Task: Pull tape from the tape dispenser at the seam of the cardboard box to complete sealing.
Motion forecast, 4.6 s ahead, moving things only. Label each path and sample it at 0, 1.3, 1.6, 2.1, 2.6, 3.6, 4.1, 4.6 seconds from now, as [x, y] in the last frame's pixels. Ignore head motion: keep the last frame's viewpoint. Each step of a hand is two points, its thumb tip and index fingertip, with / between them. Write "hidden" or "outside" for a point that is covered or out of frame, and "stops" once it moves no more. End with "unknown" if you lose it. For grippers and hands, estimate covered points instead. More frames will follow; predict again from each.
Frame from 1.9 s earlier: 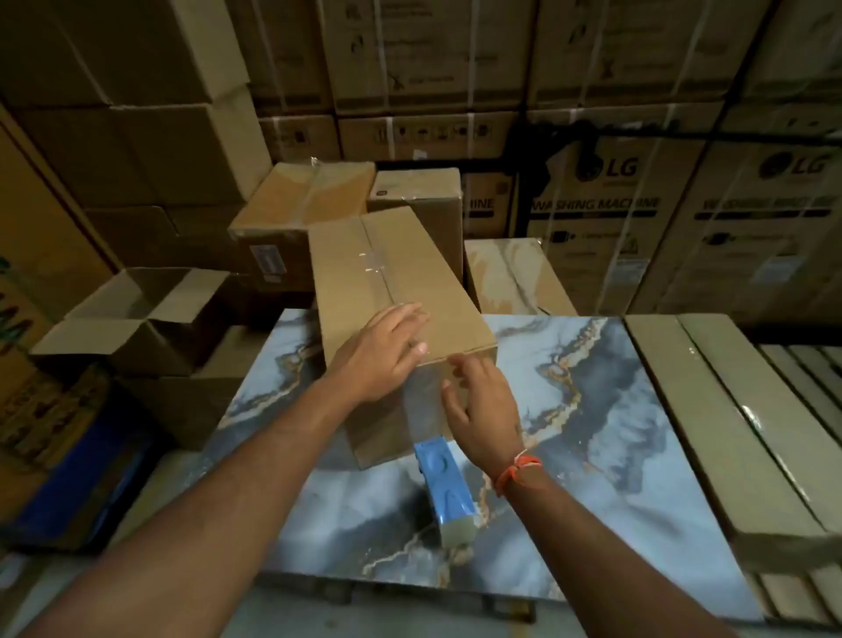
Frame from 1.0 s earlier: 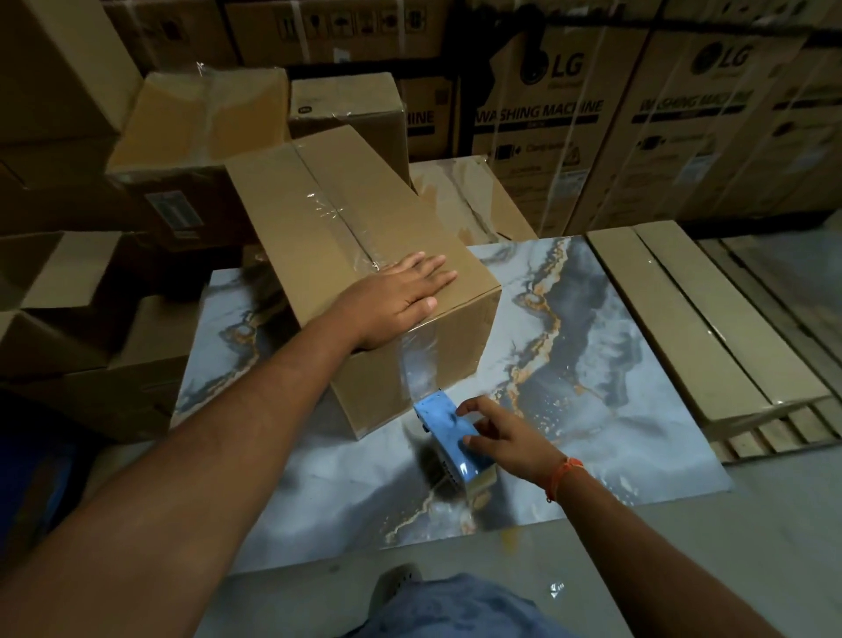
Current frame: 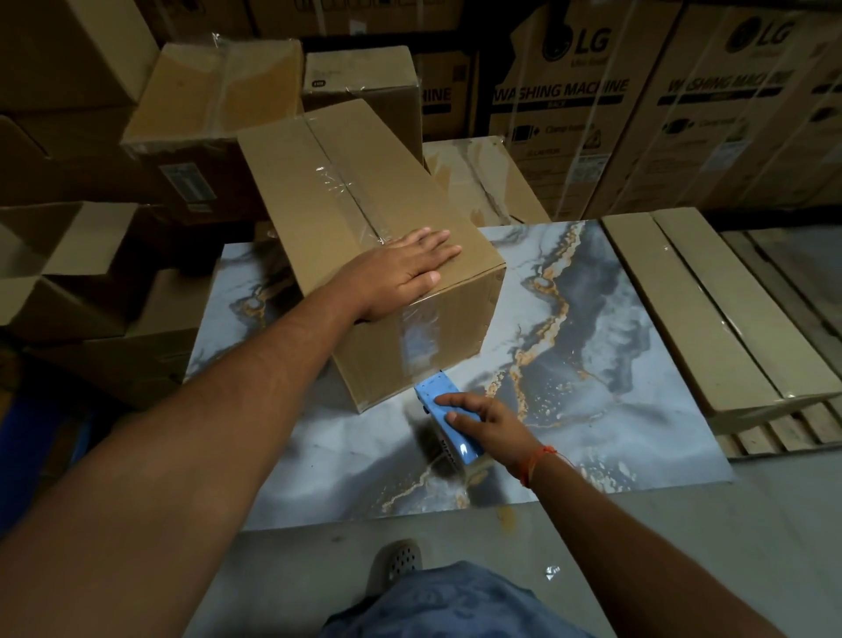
blue tape dispenser with clear tape roll: [454, 425] [446, 421] [447, 419] [447, 414] [449, 414] [452, 427] [467, 451] [533, 416]
right hand: [447, 415]/[437, 400] [435, 400]/[428, 387] [432, 390]/[428, 383] [427, 382]/[430, 384] [428, 376]/[436, 370] [437, 408]/[431, 396] [454, 420]/[452, 423] [510, 440]/[496, 408]

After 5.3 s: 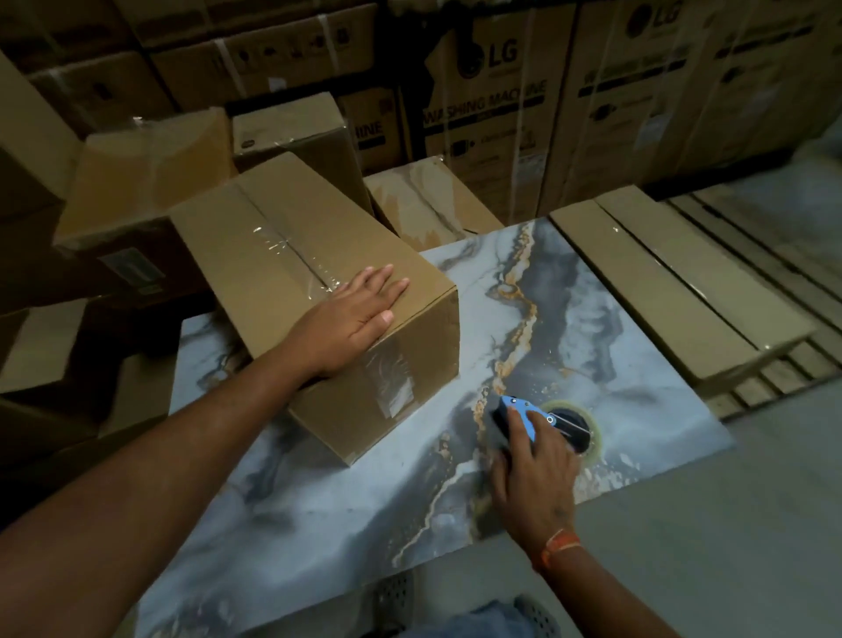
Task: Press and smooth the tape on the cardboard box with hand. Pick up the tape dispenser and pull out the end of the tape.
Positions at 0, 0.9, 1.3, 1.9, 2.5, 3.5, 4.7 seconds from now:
blue tape dispenser with clear tape roll: [550, 425] [533, 436] [533, 436] [533, 436] [535, 424] [530, 403] [493, 407]
left hand: [387, 312]/[402, 276] [388, 309]/[403, 273] [386, 310]/[404, 273] [387, 309]/[403, 272] [399, 306]/[406, 269] [523, 427]/[526, 410] [493, 434]/[467, 392]
right hand: [498, 457]/[513, 411] [381, 402]/[417, 392] [382, 399]/[415, 394] [364, 388]/[407, 374] [495, 432]/[508, 405] [543, 430]/[529, 396] [513, 395]/[483, 368]

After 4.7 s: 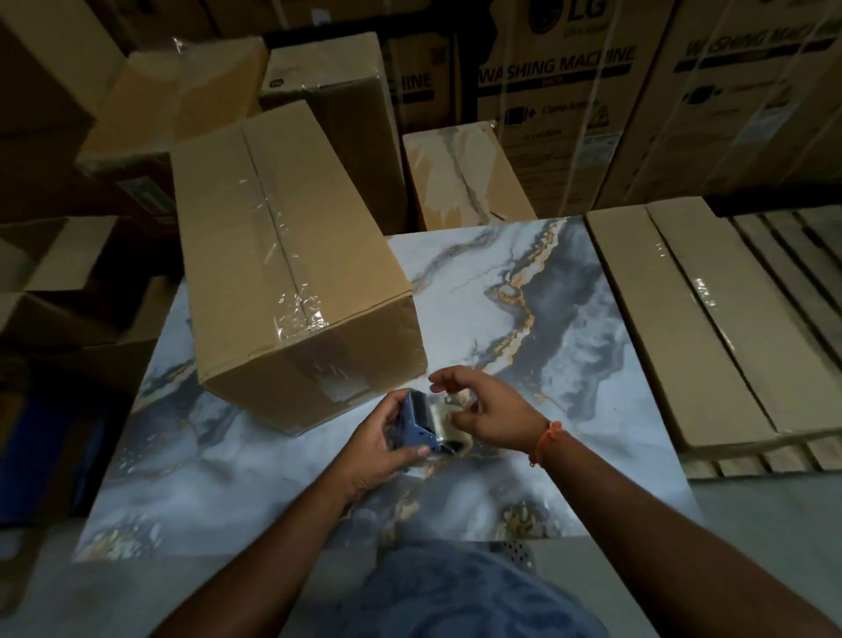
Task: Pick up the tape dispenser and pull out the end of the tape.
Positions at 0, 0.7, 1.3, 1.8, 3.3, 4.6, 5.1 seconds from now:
blue tape dispenser with clear tape roll: [433, 422] [432, 432] [431, 422] [431, 423] [449, 416] [450, 409] [431, 419]
left hand: [427, 450]/[416, 398] [425, 461]/[406, 411] [425, 439]/[405, 392] [426, 442]/[411, 393] [467, 426]/[444, 378] [466, 424]/[449, 370] [447, 438]/[431, 384]
right hand: [455, 416]/[433, 380] [450, 425]/[422, 401] [445, 407]/[424, 373] [434, 397]/[410, 378] [500, 400]/[485, 403] [500, 388]/[492, 387] [486, 402]/[477, 400]

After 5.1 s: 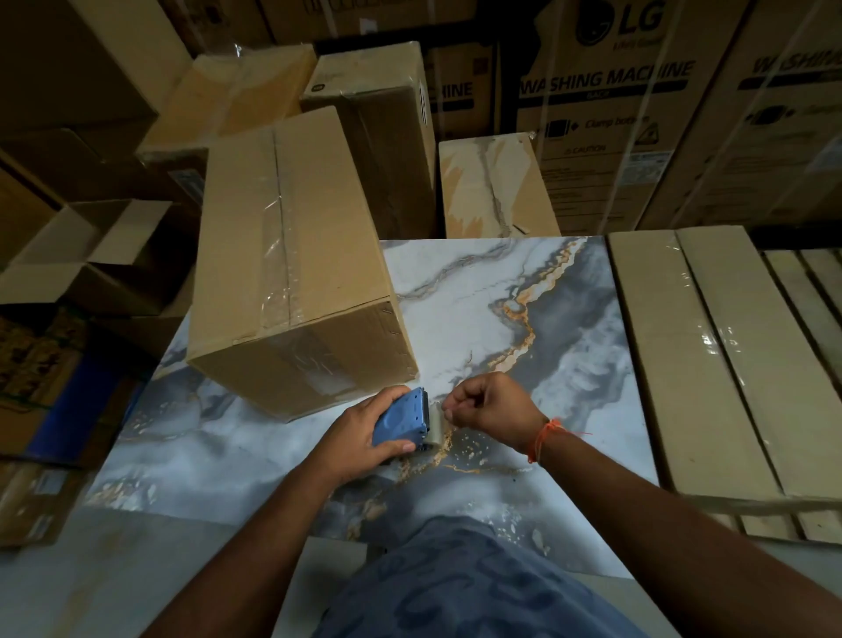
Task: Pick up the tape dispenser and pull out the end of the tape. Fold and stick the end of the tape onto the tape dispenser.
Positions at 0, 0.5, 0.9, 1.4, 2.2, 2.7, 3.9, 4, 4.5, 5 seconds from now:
blue tape dispenser with clear tape roll: [405, 424] [418, 422] [430, 422] [426, 422] [435, 414] [467, 418] [472, 425] stops
left hand: [415, 445]/[409, 390] [428, 442]/[423, 384] [444, 445]/[441, 388] [440, 446]/[440, 387] [446, 439]/[447, 383] [475, 440]/[484, 391] [548, 412]/[557, 405] [549, 417]/[563, 417] [576, 418]/[587, 418] [576, 414]/[589, 414]
right hand: [458, 415]/[450, 412] [476, 416]/[471, 412] [503, 422]/[498, 422] [526, 422]/[522, 418] [569, 414]/[565, 412] [605, 430]/[599, 428] [612, 436]/[610, 409] [609, 435]/[610, 408] [602, 425]/[615, 396] [553, 443]/[583, 447]

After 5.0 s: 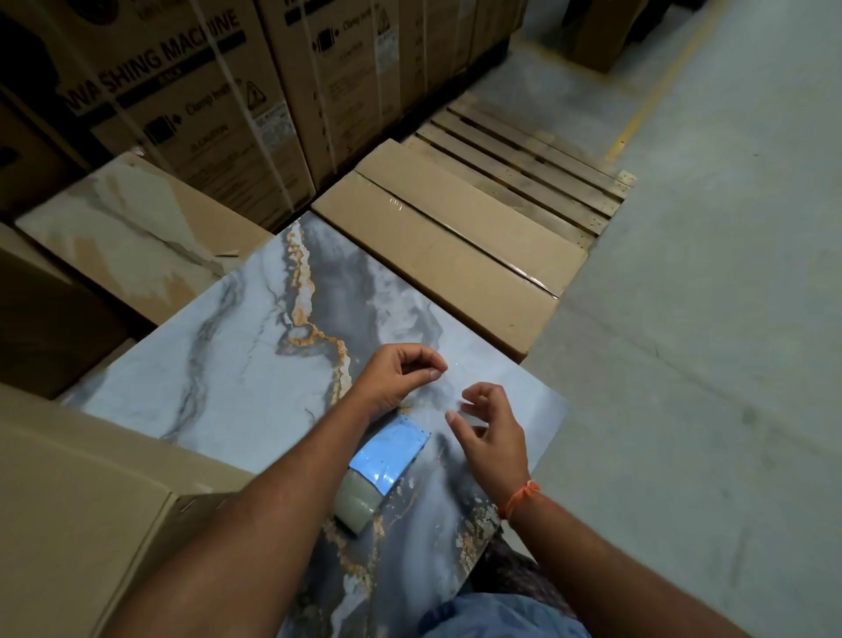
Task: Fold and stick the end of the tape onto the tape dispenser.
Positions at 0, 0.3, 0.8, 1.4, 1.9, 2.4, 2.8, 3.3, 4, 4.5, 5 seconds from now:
left hand: [437, 374]/[446, 366] [438, 376]/[446, 364] [426, 394]/[437, 373] [428, 393]/[434, 377] [427, 390]/[429, 379] [434, 399]/[435, 390] [425, 404]/[425, 399] [400, 415]/[400, 415] [389, 436]/[399, 427] [384, 436]/[396, 433] [386, 440]/[398, 442]
right hand: [448, 414]/[467, 394] [452, 398]/[454, 385] [452, 398]/[452, 383] [448, 401]/[451, 386] [444, 401]/[441, 394] [439, 402]/[435, 397] [435, 409]/[434, 409] [413, 449]/[411, 444] [407, 453]/[400, 454] [429, 452]/[424, 453] [410, 460]/[413, 456]

